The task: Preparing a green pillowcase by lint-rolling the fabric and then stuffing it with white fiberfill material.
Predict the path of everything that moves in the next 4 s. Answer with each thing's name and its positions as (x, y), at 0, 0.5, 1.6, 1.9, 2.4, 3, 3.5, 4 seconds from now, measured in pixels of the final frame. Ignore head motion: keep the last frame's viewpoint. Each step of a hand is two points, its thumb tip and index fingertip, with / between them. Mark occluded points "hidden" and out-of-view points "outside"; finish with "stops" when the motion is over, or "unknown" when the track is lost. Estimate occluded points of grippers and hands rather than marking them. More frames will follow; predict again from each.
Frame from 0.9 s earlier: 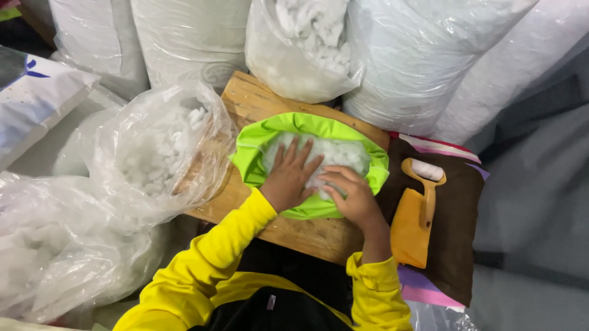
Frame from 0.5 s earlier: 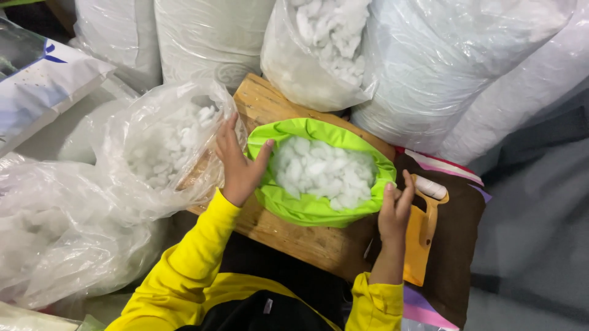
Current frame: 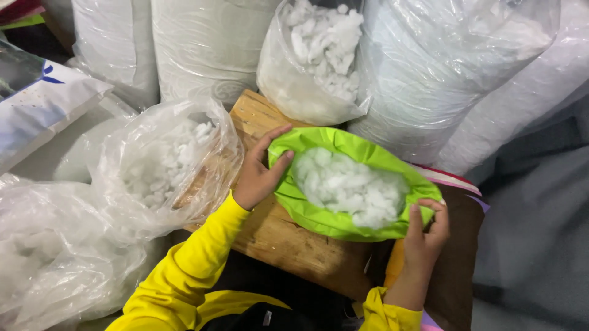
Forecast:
handful of white fiberfill: hidden hidden (373, 132) (375, 168) (350, 181) (367, 175) (347, 190) hidden
left hand: (289, 153)/(287, 121) (343, 86)/(342, 58) (361, 139)/(369, 128) (363, 168)/(376, 157) (331, 174)/(340, 157) (339, 165)/(353, 154) (327, 192)/(336, 180) (361, 219)/(389, 178)
right hand: (413, 206)/(418, 202) (444, 224)/(455, 212) (399, 196)/(431, 168) (380, 185)/(385, 176) (370, 189)/(372, 186) (392, 185)/(387, 179) (356, 201)/(351, 192) (370, 202)/(376, 189)

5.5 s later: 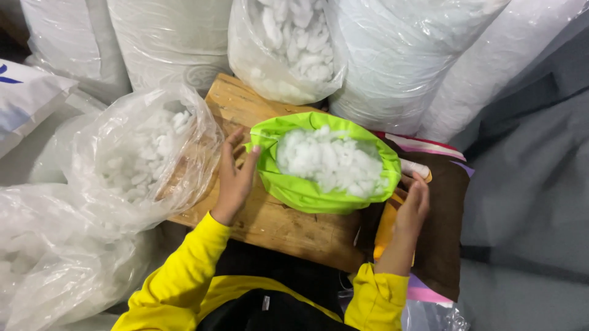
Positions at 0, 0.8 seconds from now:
green pillowcase: (325, 163) (307, 235)
left hand: (261, 146)/(247, 132) (233, 192)/(237, 177)
right hand: (418, 180)/(414, 172) (402, 237)/(408, 227)

